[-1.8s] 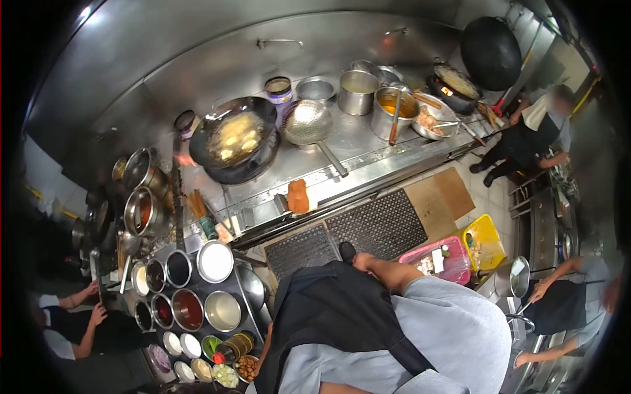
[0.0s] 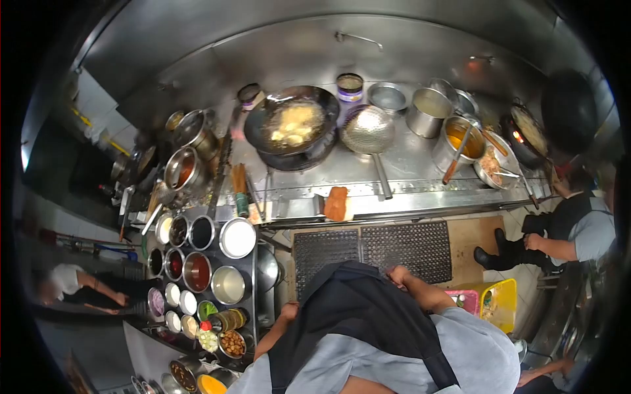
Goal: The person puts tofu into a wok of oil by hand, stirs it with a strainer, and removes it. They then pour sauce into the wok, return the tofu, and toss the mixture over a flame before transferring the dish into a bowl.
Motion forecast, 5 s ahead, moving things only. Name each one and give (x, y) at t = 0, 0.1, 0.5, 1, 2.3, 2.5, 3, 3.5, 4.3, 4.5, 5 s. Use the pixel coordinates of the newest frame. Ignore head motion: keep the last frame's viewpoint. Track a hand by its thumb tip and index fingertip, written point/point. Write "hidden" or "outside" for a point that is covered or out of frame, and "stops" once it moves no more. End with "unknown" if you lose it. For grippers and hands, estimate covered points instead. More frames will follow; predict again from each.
long-handled wire mesh strainer: (189, 129) (189, 129) (189, 129) (189, 129) (261, 126) (267, 128) (286, 106) (307, 121) (247, 109) (251, 113) (254, 122)
left hand: (299, 306)/(299, 304) (300, 294)/(302, 296) (246, 233)/(248, 232) (167, 183)/(167, 185) (247, 179)/(251, 172) (252, 185)/(256, 178) (263, 184)/(261, 172) (279, 183)/(280, 167) (235, 166)/(232, 156) (237, 169)/(235, 159) (238, 182)/(238, 170)
right hand: (390, 276)/(388, 280) (396, 275)/(395, 279) (410, 274)/(408, 273) (383, 271)/(382, 272) (401, 302)/(400, 306) (408, 306)/(407, 309) (403, 288)/(401, 287) (407, 300)/(404, 302) (400, 295)/(399, 292) (403, 287)/(400, 287) (402, 296)/(400, 297)

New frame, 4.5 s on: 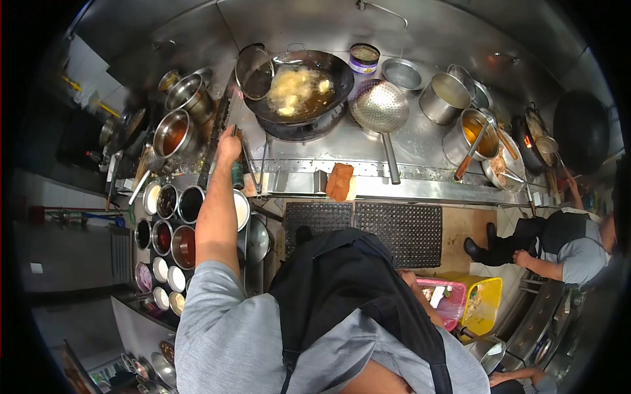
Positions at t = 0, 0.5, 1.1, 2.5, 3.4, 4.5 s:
long-handled wire mesh strainer: (253, 75) (257, 86) (252, 78) (262, 90) (249, 69) (181, 91)
left hand: (235, 137)/(232, 125) (236, 154)/(237, 139) (241, 137)/(241, 126) (245, 152)/(247, 137) (237, 143)/(235, 127) (175, 162)/(178, 159)
right hand: (397, 273)/(394, 273) (394, 282)/(392, 282) (397, 277)/(395, 275) (400, 284)/(397, 286) (399, 282)/(395, 283) (465, 170)/(459, 175)

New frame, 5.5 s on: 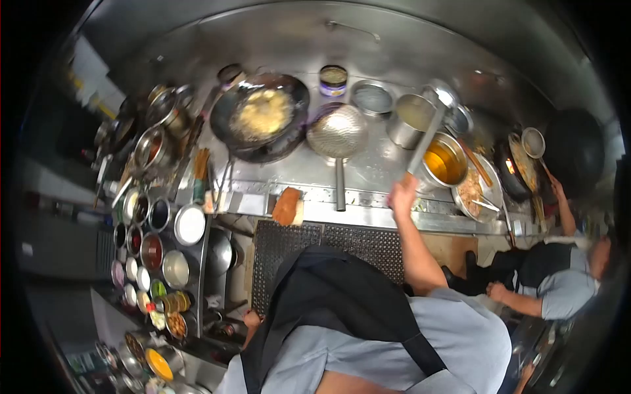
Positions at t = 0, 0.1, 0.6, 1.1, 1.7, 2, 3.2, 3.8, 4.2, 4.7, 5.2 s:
metal ladle with wooden handle: (428, 138) (432, 172) hidden hidden hidden hidden hidden hidden hidden hidden hidden
left hand: (254, 309)/(253, 306) (257, 312)/(259, 310) (243, 295)/(239, 287) (202, 357)/(198, 353) outside unknown
right hand: (397, 182)/(405, 173) (409, 194)/(415, 188) (410, 186)/(425, 177) unknown

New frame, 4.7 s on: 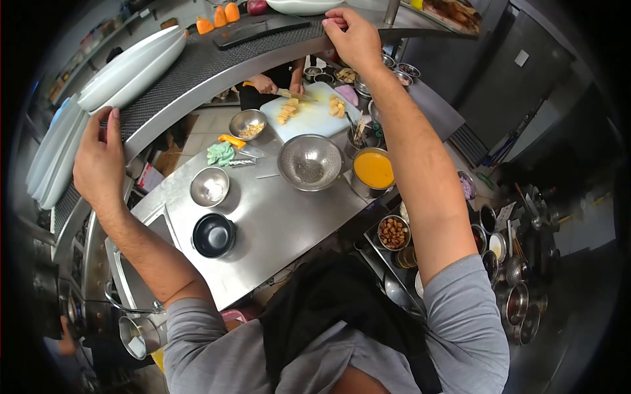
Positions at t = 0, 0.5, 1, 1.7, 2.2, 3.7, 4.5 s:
long-handled wire mesh strainer: (529, 325) (529, 325) (529, 325) (529, 325) (529, 325) outside (478, 391)
left hand: (114, 111)/(107, 111) (114, 112)/(106, 112) (83, 139)/(77, 134) (480, 318)/(486, 313) (514, 310)/(513, 305) (466, 372)/(465, 375) (476, 361)/(480, 364)
right hand: (324, 23)/(330, 17) (333, 25)/(335, 16) (367, 299)/(365, 295) (350, 373)/(350, 371) (311, 380)/(309, 379) (306, 355)/(303, 354) (311, 355)/(307, 355)

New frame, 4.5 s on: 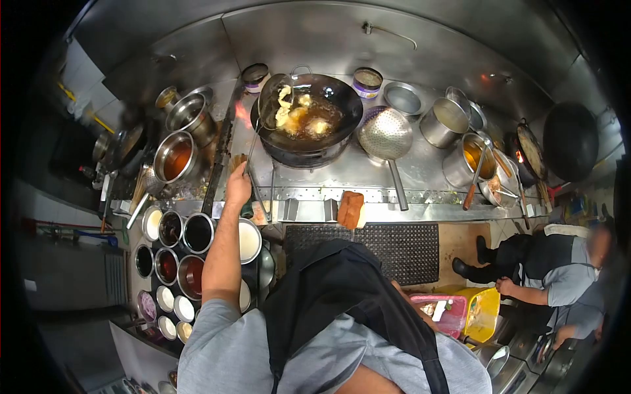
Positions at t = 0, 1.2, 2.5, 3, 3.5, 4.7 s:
long-handled wire mesh strainer: (275, 104) (323, 125) (280, 117) (274, 113) (271, 95) (302, 112)
left hand: (246, 174)/(245, 162) (262, 208)/(269, 189) (254, 171)/(251, 158) (244, 181)/(245, 168) (243, 174)/(242, 158) (248, 191)/(250, 173)

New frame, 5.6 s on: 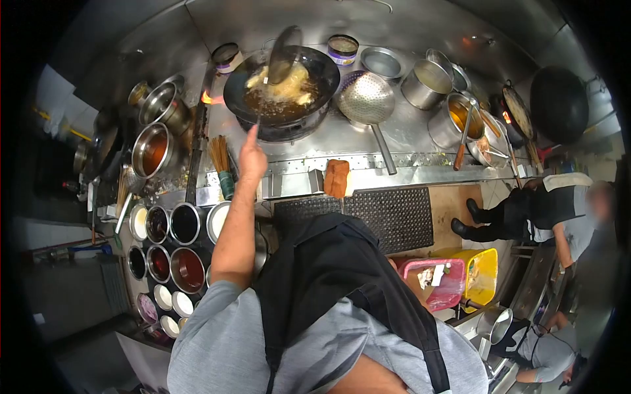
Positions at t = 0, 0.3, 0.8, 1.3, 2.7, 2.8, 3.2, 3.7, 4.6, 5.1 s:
long-handled wire mesh strainer: (283, 57) (231, 63) (236, 81) (235, 76) (285, 75) (291, 72) (279, 60) (252, 44) (231, 75) (259, 84)
left hand: (256, 147)/(255, 127) (217, 141)/(213, 125) (223, 158)/(219, 142) (221, 147)/(217, 133) (251, 161)/(250, 142) (257, 162)/(256, 143) (267, 167)/(258, 148) (268, 149)/(264, 140) (221, 148)/(216, 136) (240, 168)/(237, 151)
right hand: (369, 268)/(371, 263) (369, 270)/(369, 265) (377, 253)/(376, 253) (378, 258)/(377, 258) (397, 245)/(396, 243) (402, 245)/(399, 242) (413, 242)/(410, 240) (404, 235)/(399, 236) (382, 250)/(382, 249) (378, 253)/(377, 253)

